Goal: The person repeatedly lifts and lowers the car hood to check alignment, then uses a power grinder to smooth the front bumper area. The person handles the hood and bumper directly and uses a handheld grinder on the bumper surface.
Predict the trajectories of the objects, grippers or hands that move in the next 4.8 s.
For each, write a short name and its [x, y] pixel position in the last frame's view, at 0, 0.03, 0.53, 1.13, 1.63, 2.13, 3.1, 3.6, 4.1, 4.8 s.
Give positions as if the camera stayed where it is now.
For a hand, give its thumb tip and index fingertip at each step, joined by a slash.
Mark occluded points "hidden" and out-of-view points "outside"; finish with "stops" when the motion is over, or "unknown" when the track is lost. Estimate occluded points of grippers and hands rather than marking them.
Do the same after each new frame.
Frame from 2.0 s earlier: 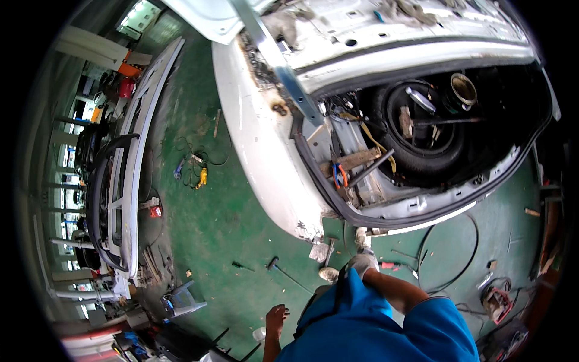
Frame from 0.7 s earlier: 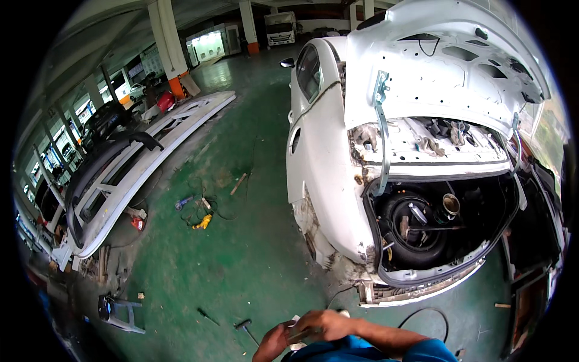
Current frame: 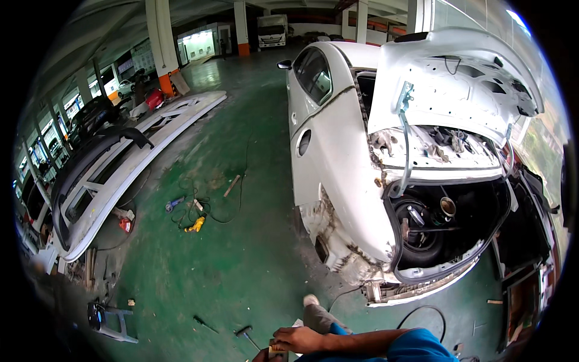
gold cigarette pack: [278, 351] [275, 348] [248, 297] [225, 242] [198, 221] [194, 210] hidden hidden hidden hidden
white cigarette: hidden hidden hidden hidden [202, 161] [298, 285] [350, 335] stops
left hand: [281, 357]/[282, 350] [278, 354]/[279, 347] [241, 284]/[238, 287] [228, 247]/[226, 246] [198, 218]/[196, 214] [193, 208]/[194, 204] [216, 309]/[218, 311] [202, 270]/[203, 272] [185, 262]/[187, 264] [166, 242]/[167, 245]
right hand: [279, 347]/[276, 342] [277, 345]/[274, 340] [238, 293]/[237, 291] [231, 234]/[230, 230] [205, 157]/[202, 156] [183, 114]/[178, 118] [266, 212]/[266, 218] [250, 223]/[248, 228] [246, 231]/[250, 233] [203, 211]/[207, 214]

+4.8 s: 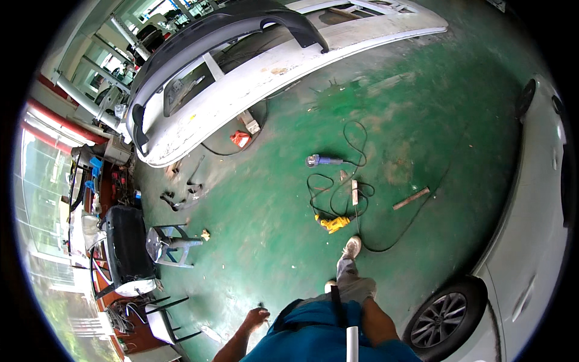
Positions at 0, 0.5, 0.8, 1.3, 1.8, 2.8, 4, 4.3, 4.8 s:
small orange lighter: hidden hidden hidden hidden hidden [173, 130] [231, 149] hidden hidden
left hand: [270, 313]/[270, 313] [279, 301]/[281, 299] [273, 275]/[273, 275] [256, 252]/[259, 253] [273, 258]/[272, 253] [91, 104]/[138, 76] [171, 133]/[176, 134] [182, 148]/[181, 150] [193, 129]/[191, 126]
right hand: [348, 285]/[350, 287] [358, 267]/[360, 271] [356, 254]/[359, 258] [326, 230]/[329, 234] [356, 227]/[358, 232] [163, 152]/[152, 131] [227, 153]/[231, 151] [253, 168]/[256, 168] [232, 180]/[240, 183]

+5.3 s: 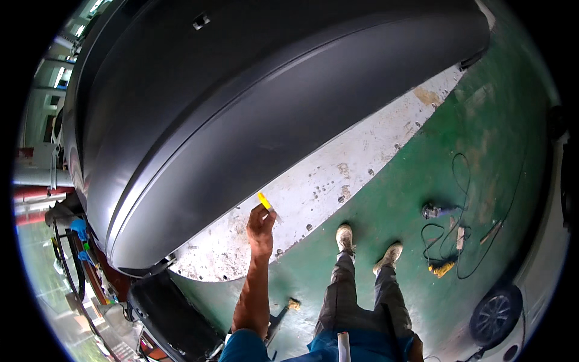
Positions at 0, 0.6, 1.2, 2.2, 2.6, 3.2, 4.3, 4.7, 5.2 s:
blue corded angle grinder: [437, 211] [437, 211] [437, 211] [442, 215] [502, 270] outside outside outside outside
left hand: [272, 214]/[266, 204] [251, 211]/[241, 206] [372, 291]/[368, 285] [430, 223]/[430, 218] [456, 267]/[468, 259] [500, 311]/[498, 309] outside outside outside
right hand: [411, 339]/[408, 334] [408, 347]/[409, 338] [424, 326]/[421, 327] [440, 217]/[440, 216] [501, 272]/[495, 266] unknown

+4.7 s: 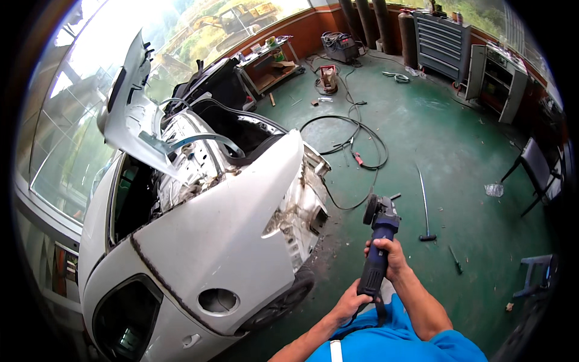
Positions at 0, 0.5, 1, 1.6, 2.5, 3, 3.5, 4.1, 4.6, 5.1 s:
blue corded angle grinder: [378, 249] [349, 196] [351, 195] [402, 187] hidden hidden hidden [399, 172] [376, 188] [371, 187]
white power strip: outside outside outside outside outside outside hidden [370, 334] stops
left hand: [370, 299]/[373, 282] [348, 251]/[356, 234] [344, 243]/[347, 218] [400, 247]/[397, 248] [393, 313]/[391, 313] outside outside [385, 324]/[383, 325] [395, 294]/[394, 298] [394, 285]/[393, 289]
right hand: [377, 242]/[374, 240] [363, 193]/[359, 197] [370, 191]/[366, 195] [410, 163]/[408, 168] [399, 133]/[395, 135] [402, 166]/[396, 168] [385, 153]/[378, 156] [386, 125]/[382, 130] [365, 150]/[363, 159] [367, 153]/[365, 162]

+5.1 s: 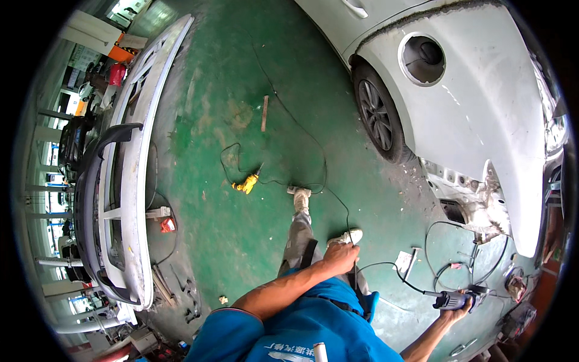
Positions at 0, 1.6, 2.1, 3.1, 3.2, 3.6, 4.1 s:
blue corded angle grinder: [459, 300] [446, 290] [430, 279] [403, 286] [401, 281] [398, 269] [394, 254]
right hand: [470, 300]/[465, 292] [451, 292]/[447, 286] [442, 275]/[437, 271] [412, 281]/[408, 280] [407, 278]/[405, 279] [392, 258]/[394, 262] [394, 254]/[394, 257]

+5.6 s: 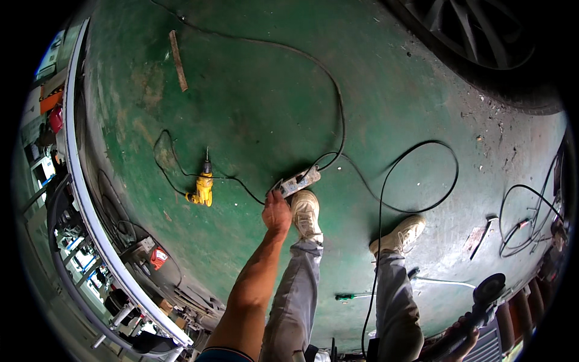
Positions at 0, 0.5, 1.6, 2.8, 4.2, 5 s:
blue corded angle grinder: [470, 321] [472, 322] [460, 357] outside hidden hidden
white power strip: [298, 182] [306, 184] [298, 205] hidden hidden hidden
left hand: [286, 199]/[279, 190] [291, 201]/[288, 189] [273, 324]/[268, 310] outside/[343, 345] [456, 209]/[442, 201] unknown
right hand: [475, 329]/[471, 312] [478, 328]/[474, 312] [471, 357]/[465, 347] outside/[497, 355] unknown

